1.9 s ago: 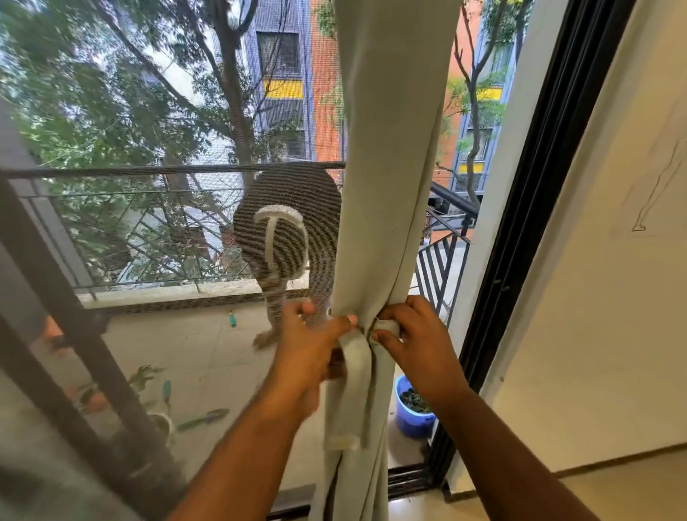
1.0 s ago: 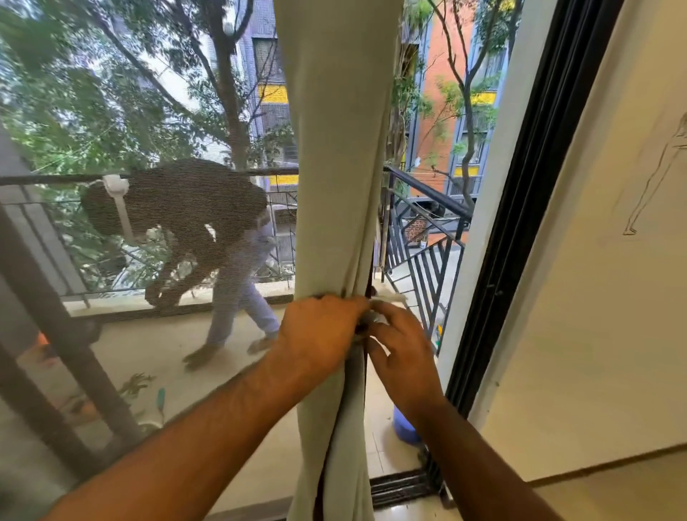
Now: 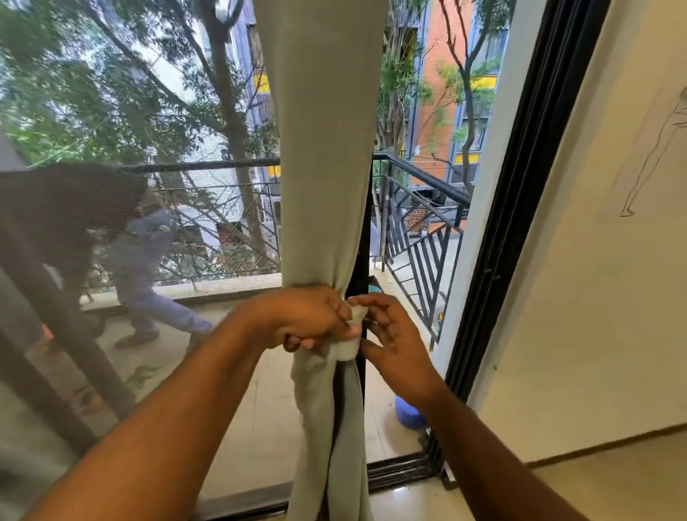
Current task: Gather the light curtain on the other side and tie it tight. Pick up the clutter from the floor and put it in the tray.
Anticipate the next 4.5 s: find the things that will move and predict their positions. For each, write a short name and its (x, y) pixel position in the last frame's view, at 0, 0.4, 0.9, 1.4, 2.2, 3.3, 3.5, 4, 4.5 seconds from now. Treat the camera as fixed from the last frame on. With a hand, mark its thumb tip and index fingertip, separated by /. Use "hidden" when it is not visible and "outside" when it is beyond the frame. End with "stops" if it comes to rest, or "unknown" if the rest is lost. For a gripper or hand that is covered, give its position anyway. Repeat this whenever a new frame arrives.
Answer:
light grey-green curtain: (320, 247) (313, 252) (293, 264) (315, 262) (343, 276) (370, 290) (364, 291) (442, 470) (442, 470)
light fabric curtain tie-back: (350, 331) (331, 329) (297, 330) (321, 332) (364, 332) (364, 332) (364, 332) (364, 332) hidden
left hand: (362, 327)/(343, 340) (341, 363)/(332, 351) (302, 341)/(294, 318) (329, 330)/(321, 320) (354, 349)/(342, 302) (385, 354)/(365, 306) (378, 379)/(352, 330) outside outside
right hand: (353, 342)/(356, 304) (340, 319)/(343, 304) (312, 337)/(293, 317) (315, 356)/(326, 331) (373, 334)/(389, 316) (384, 360)/(401, 370) (400, 359)/(404, 371) outside outside

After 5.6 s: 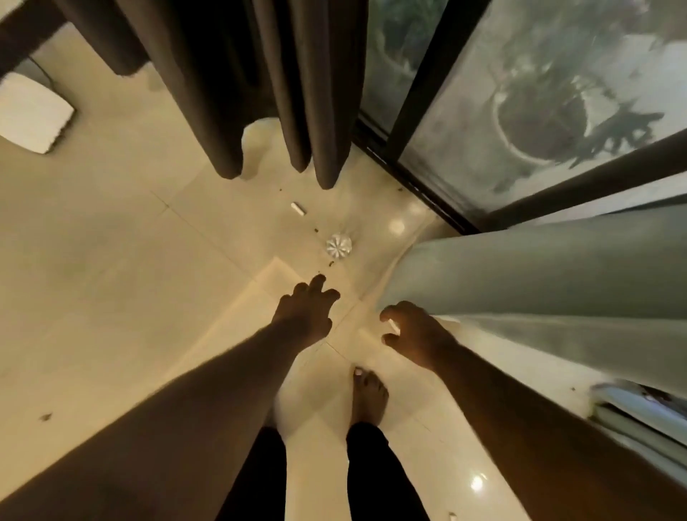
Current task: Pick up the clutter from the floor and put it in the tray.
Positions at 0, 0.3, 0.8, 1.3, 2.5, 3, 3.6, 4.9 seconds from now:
light grey-green curtain with label: (558, 290) (512, 268) (540, 280) (570, 339) (519, 298) stops
clear cut-pattern drinking glass: (339, 247) (339, 247) (340, 251) (377, 269) (336, 360) outside hidden outside
clear plastic container with blue sticker: hidden hidden hidden (463, 271) (392, 371) outside hidden outside
left hand: (325, 317)/(335, 292) (332, 278)/(353, 263) (335, 267)/(351, 247) (374, 284)/(387, 267) (327, 385)/(343, 344) outside unknown
right hand: (382, 336)/(380, 316) (445, 288)/(440, 255) (483, 292)/(491, 280) (467, 311)/(493, 305) (383, 388)/(398, 352) outside unknown

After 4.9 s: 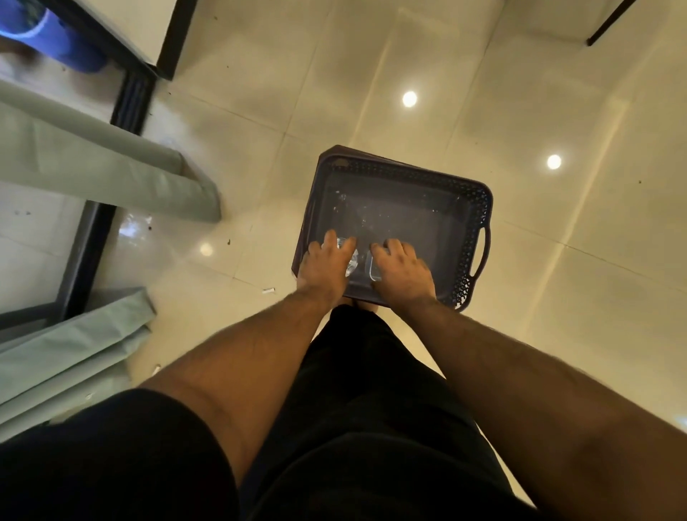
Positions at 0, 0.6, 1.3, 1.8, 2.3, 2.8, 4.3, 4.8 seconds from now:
light grey-green curtain: (91, 156) (91, 156) (91, 156) (91, 156) outside (163, 250) (44, 207) (112, 171)
small white battery: hidden hidden hidden hidden hidden (95, 138) (186, 179) (243, 275)
left hand: (343, 280)/(350, 236) (332, 288)/(338, 237) (128, 262)/(108, 229) (15, 199)/(9, 178) (77, 76)/(77, 73) (137, 210)/(135, 218) (186, 184)/(190, 176) (240, 289)/(245, 284)
right hand: (375, 280)/(374, 245) (371, 284)/(360, 241) (175, 263)/(160, 232) (72, 205)/(70, 186) (134, 114)/(131, 108) (165, 155)/(164, 152) (211, 186)/(208, 185) (257, 280)/(255, 276)

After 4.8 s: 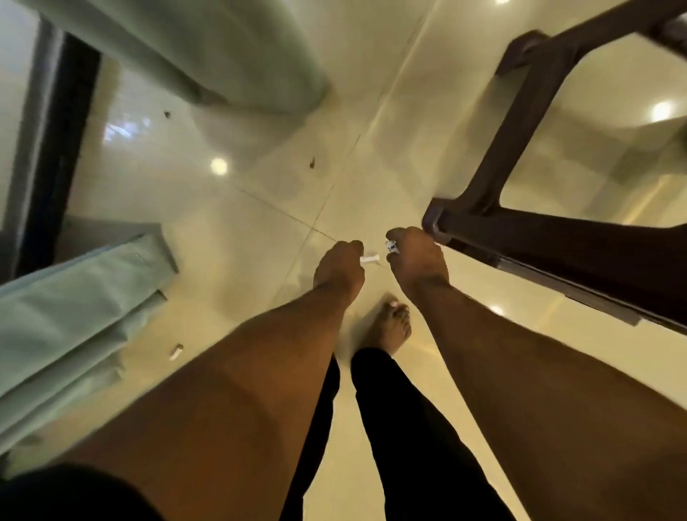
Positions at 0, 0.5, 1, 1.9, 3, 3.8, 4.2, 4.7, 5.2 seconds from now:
small white battery: (392, 246) (392, 254) (579, 450) hidden outside stops
small white battery: (370, 259) (374, 259) (465, 384) hidden outside stops
small white battery: hidden hidden hidden hidden hidden (96, 467) (96, 467) (96, 467) (114, 459)
left hand: (351, 263)/(357, 252) (373, 260)/(371, 252) (485, 421)/(464, 388) unknown
right hand: (396, 253)/(388, 243) (396, 255)/(393, 244) (516, 425)/(518, 363) unknown

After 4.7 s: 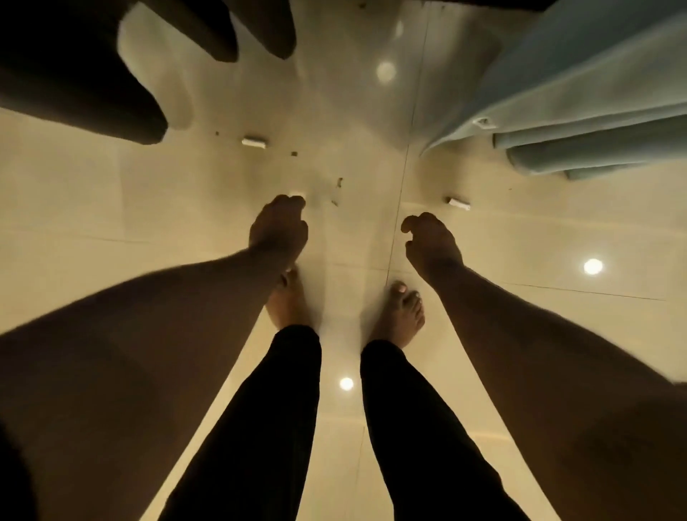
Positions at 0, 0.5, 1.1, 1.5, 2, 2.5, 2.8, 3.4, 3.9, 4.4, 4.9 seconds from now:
small white battery: (253, 143) (284, 169) (320, 200) (207, 313) hidden hidden hidden outside outside outside outside
small white battery: (458, 203) (447, 205) (432, 209) (298, 346) hidden hidden hidden outside outside outside outside
left hand: (297, 218)/(300, 201) (259, 166)/(258, 137) (319, 203)/(317, 197) (211, 333)/(212, 309) unknown
right hand: (420, 243)/(405, 228) (451, 209)/(444, 185) (436, 213)/(428, 202) (293, 341)/(288, 325) unknown

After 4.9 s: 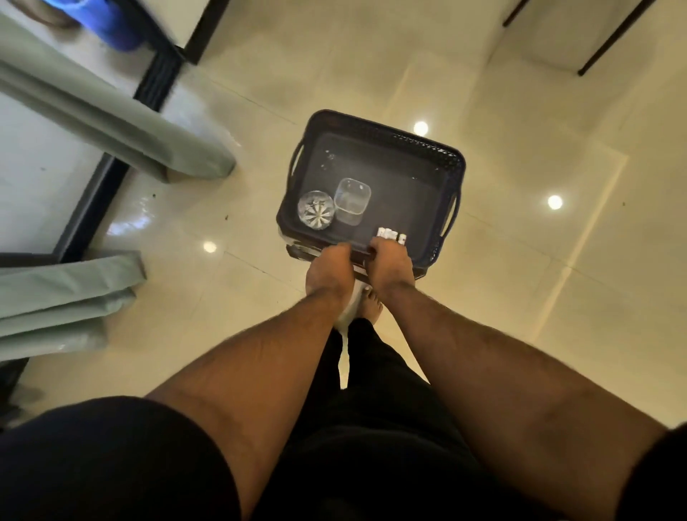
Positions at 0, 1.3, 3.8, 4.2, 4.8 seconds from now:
small white battery: outside outside hidden (24, 520) outside
left hand: (343, 254)/(348, 255) outside outside outside outside
right hand: (376, 258)/(364, 254) outside unknown

